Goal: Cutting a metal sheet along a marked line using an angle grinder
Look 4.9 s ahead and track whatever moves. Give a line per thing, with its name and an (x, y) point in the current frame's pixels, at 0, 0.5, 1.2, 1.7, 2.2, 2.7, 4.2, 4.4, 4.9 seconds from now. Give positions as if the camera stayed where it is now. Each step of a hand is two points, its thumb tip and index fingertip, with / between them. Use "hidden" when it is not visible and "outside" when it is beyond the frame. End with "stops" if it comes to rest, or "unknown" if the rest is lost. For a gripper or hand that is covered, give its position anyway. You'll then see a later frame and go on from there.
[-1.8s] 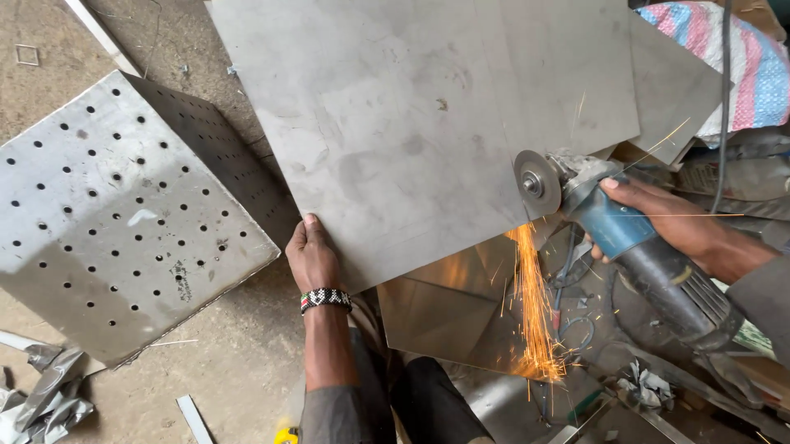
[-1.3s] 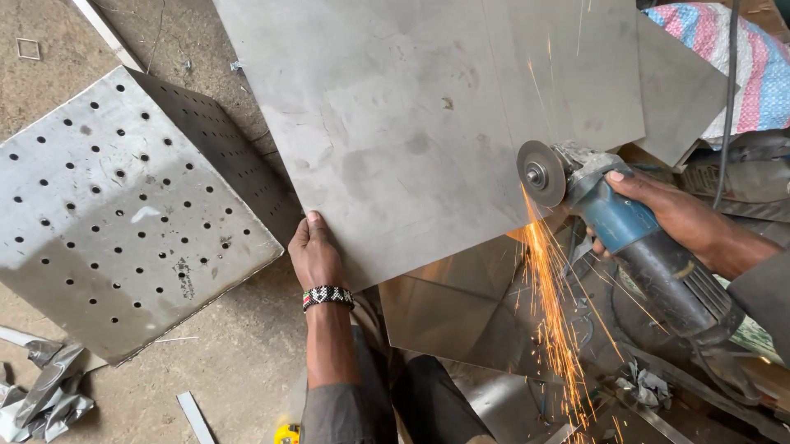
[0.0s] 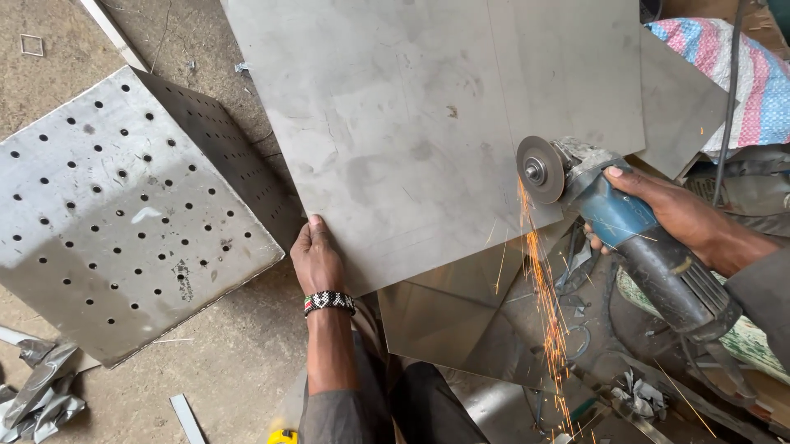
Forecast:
blue and black angle grinder: (623, 222) (621, 213) (625, 226) (618, 238) (624, 238) (626, 225) (626, 210) (624, 205) (616, 192)
large gray metal sheet: (434, 105) (434, 105) (436, 104) (436, 103) (439, 117) (434, 117) (437, 117) stops
right hand: (610, 173)/(588, 194) (609, 163)/(585, 189) (611, 175)/(586, 208) (606, 192)/(583, 218) (606, 189)/(587, 205) (611, 175)/(592, 182) (608, 158)/(590, 187) (604, 154)/(591, 184) (601, 142)/(580, 174)

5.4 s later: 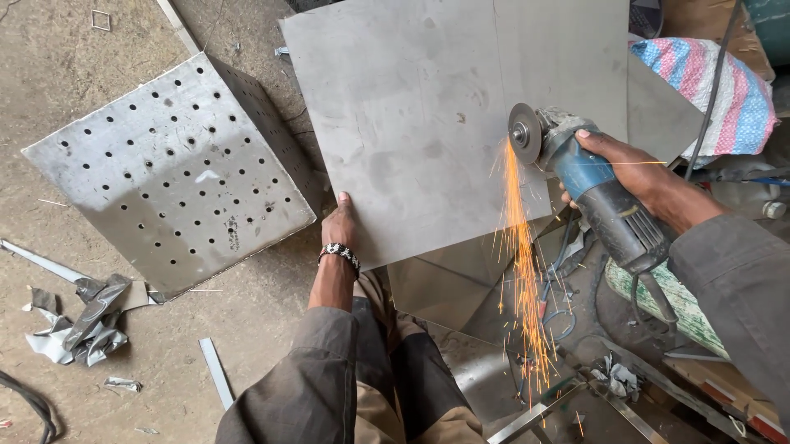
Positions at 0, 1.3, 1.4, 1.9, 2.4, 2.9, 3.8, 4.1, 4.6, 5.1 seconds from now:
blue and black angle grinder: (588, 175) (590, 186) (589, 183) (585, 199) (588, 190) (589, 178) (590, 180) (590, 181) (589, 180) (593, 172)
right hand: (581, 133)/(561, 166) (581, 146)/(563, 168) (581, 143)/(563, 167) (578, 159)/(564, 177) (579, 151)/(567, 162) (581, 137)/(570, 149) (581, 142)/(573, 149) (580, 141)/(574, 147) (580, 142)/(572, 148) (580, 135)/(572, 144)

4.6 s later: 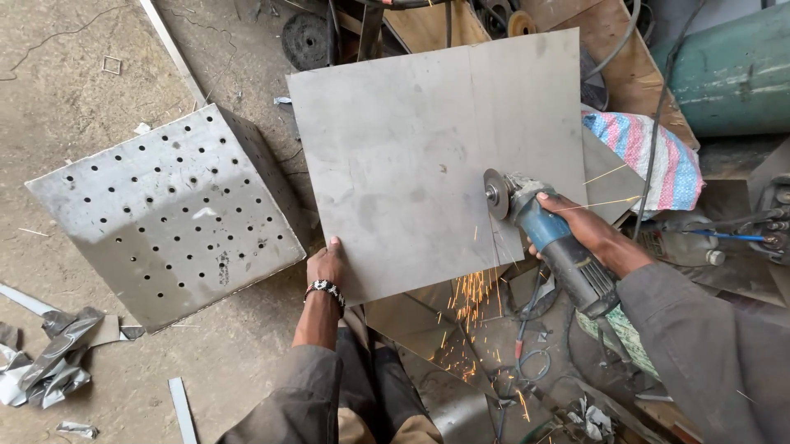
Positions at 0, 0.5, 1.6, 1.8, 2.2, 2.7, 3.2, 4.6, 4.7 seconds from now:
blue and black angle grinder: (548, 231) (550, 224) (547, 197) (551, 218) (548, 229) (546, 226) (548, 210) stops
right hand: (538, 199)/(533, 202) (538, 193)/(533, 199) (536, 161)/(533, 182) (542, 182)/(536, 199) (537, 196)/(531, 201) (536, 194)/(529, 196) (538, 177)/(536, 186) (542, 171)/(525, 198) (541, 171)/(527, 197)

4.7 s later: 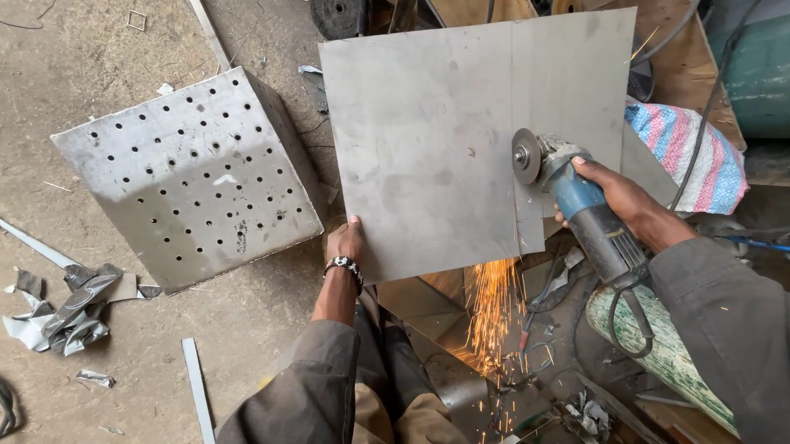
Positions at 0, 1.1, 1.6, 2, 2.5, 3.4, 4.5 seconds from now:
blue and black angle grinder: (580, 199) (581, 175) (582, 174) (576, 198) (575, 191) (579, 169) (577, 171)
right hand: (577, 159)/(557, 186) (581, 133)/(559, 162) (581, 132)/(561, 163) (573, 160)/(554, 186) (572, 154)/(555, 176) (577, 127)/(556, 153) (576, 131)/(554, 161)

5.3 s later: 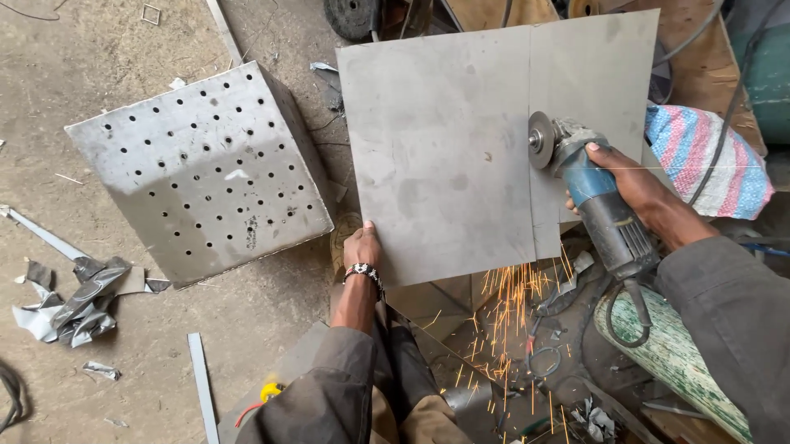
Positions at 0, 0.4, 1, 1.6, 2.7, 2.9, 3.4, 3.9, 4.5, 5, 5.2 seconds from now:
blue and black angle grinder: (592, 185) (599, 171) (601, 160) (597, 167) (603, 146) (602, 143) (604, 137) (604, 129) (598, 165) (595, 157) (596, 151)
left hand: (367, 222)/(376, 241) (369, 222)/(378, 241) (370, 223)/(378, 243) (369, 222)/(378, 240) (369, 225)/(378, 248) (368, 224)/(378, 247) (374, 226)/(369, 252) (378, 207)/(375, 220) (380, 213)/(386, 216) stops
right hand: (591, 146)/(572, 162) (598, 130)/(579, 147) (601, 119)/(573, 146) (598, 126)/(573, 159) (603, 104)/(578, 136) (602, 101)/(577, 136) (606, 93)/(579, 127) (607, 86)/(578, 121) (593, 127)/(585, 138) (596, 116)/(575, 139) (598, 110)/(575, 136)

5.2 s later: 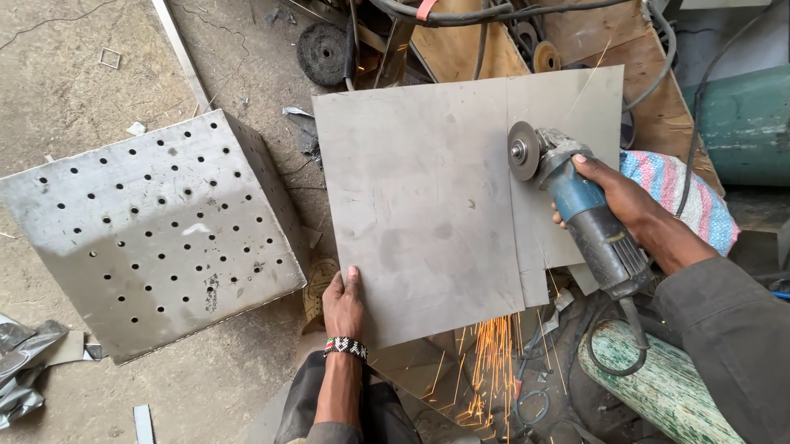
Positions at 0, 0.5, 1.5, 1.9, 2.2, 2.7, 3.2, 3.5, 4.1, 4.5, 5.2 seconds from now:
blue and black angle grinder: (578, 199) (580, 180) (577, 166) (571, 196) (572, 191) (574, 179) (576, 168) (577, 156) (576, 144) (578, 139) (575, 172)
right hand: (577, 158)/(555, 183) (580, 138)/(555, 174) (579, 123)/(552, 153) (571, 157)/(549, 185) (572, 151)/(550, 178) (574, 139)/(553, 165) (577, 125)/(552, 154) (579, 113)/(552, 151) (580, 98)/(550, 135) (581, 90)/(550, 132) (574, 130)/(550, 163)

